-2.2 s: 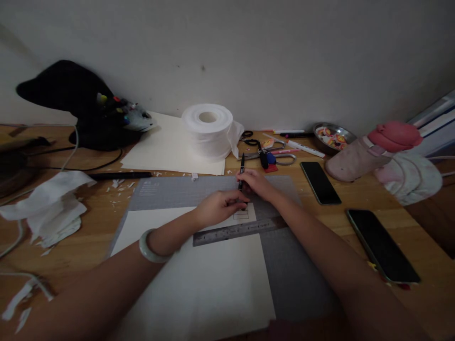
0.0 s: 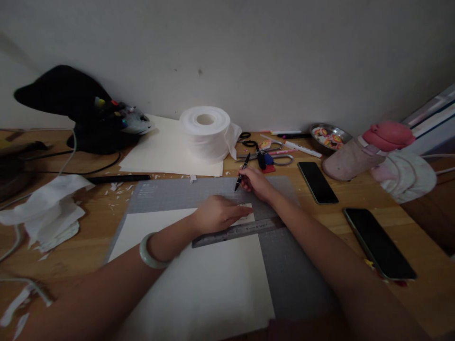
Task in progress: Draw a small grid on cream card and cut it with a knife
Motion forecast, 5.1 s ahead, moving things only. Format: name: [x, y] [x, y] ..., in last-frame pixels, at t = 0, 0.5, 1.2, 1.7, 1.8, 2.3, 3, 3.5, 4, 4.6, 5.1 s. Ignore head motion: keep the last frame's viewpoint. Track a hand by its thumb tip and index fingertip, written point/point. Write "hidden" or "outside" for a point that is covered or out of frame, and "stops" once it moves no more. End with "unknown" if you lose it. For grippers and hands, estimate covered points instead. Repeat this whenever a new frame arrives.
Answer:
left hand: [242, 216]/[252, 212] [240, 206]/[248, 200] stops

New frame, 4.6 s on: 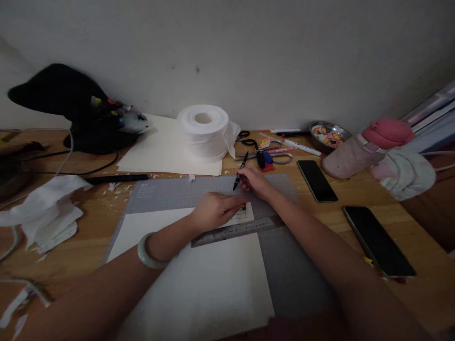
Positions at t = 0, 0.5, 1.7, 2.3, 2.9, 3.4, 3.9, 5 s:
black pen: [240, 171] [240, 171] [240, 171] [403, 158] [256, 228] [256, 227] [257, 227] [271, 202]
right hand: [236, 171]/[237, 175] [235, 171]/[237, 175] [236, 171]/[237, 175] [398, 155]/[403, 155] [251, 228]/[246, 223] [251, 226]/[246, 223] [252, 225]/[247, 223] [261, 205]/[258, 205]

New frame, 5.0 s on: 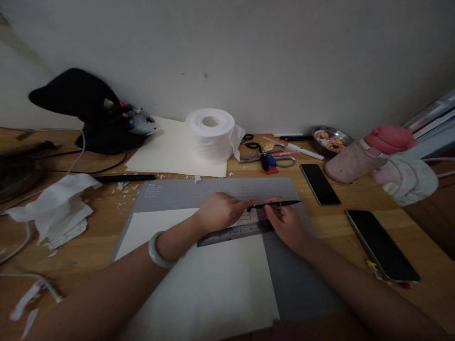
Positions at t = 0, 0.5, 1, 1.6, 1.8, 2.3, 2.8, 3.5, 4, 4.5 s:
black pen: [276, 204] [274, 207] [275, 208] [276, 205] [275, 193] [239, 179] [233, 184] [233, 185] [236, 183] [238, 183]
right hand: [265, 207]/[262, 206] [264, 209]/[261, 208] [265, 210]/[261, 209] [266, 208]/[264, 208] [268, 193]/[268, 197] [236, 182]/[238, 187] [231, 190]/[237, 194] [232, 192]/[238, 196] [235, 189]/[242, 193] [237, 189]/[242, 193]

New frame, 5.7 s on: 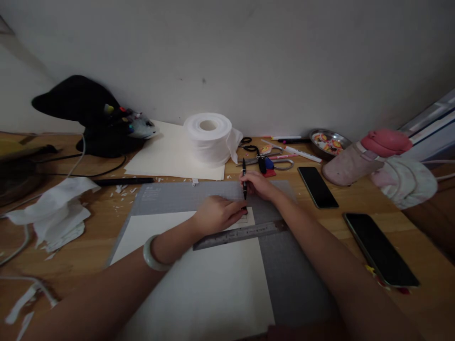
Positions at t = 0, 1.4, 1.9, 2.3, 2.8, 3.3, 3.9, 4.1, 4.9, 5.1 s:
left hand: [244, 212]/[245, 206] [235, 200]/[233, 202] [236, 205]/[234, 207] [236, 207]/[234, 209] [237, 207]/[235, 210] [238, 208]/[236, 210] [238, 209]/[236, 210] [238, 209]/[235, 211] [236, 218]/[235, 218] [236, 215]/[233, 215]

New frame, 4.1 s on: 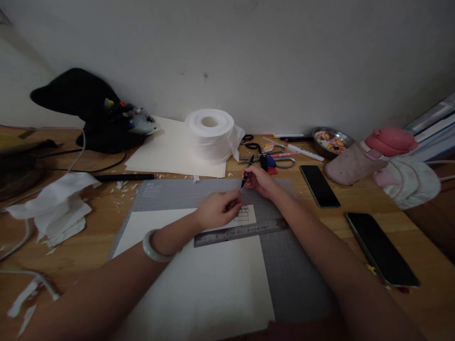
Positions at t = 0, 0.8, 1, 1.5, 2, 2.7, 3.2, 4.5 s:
black pen: [247, 172] [247, 172] [247, 172] [247, 172] [247, 172] [248, 170] [293, 141] [250, 239]
left hand: [239, 207]/[237, 209] [237, 216]/[236, 216] [238, 213]/[234, 213] [239, 214]/[235, 213] stops
right hand: [244, 170]/[245, 173] [244, 170]/[245, 172] [245, 170]/[244, 173] [244, 170]/[245, 173] [245, 170]/[245, 172] [245, 170]/[245, 172] [291, 131]/[279, 142] [242, 234]/[234, 227]

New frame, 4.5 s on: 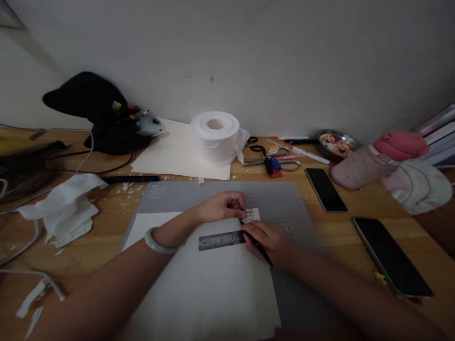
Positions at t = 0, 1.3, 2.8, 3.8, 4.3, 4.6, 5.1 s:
black pen: [257, 243] [257, 243] [266, 225] [269, 227] [263, 193] [240, 177] [235, 185]
right hand: [248, 238]/[240, 231] [249, 237]/[241, 231] [254, 223]/[248, 222] [256, 227]/[248, 225] [253, 193]/[256, 200] [231, 184]/[236, 188] [235, 194]/[232, 197]

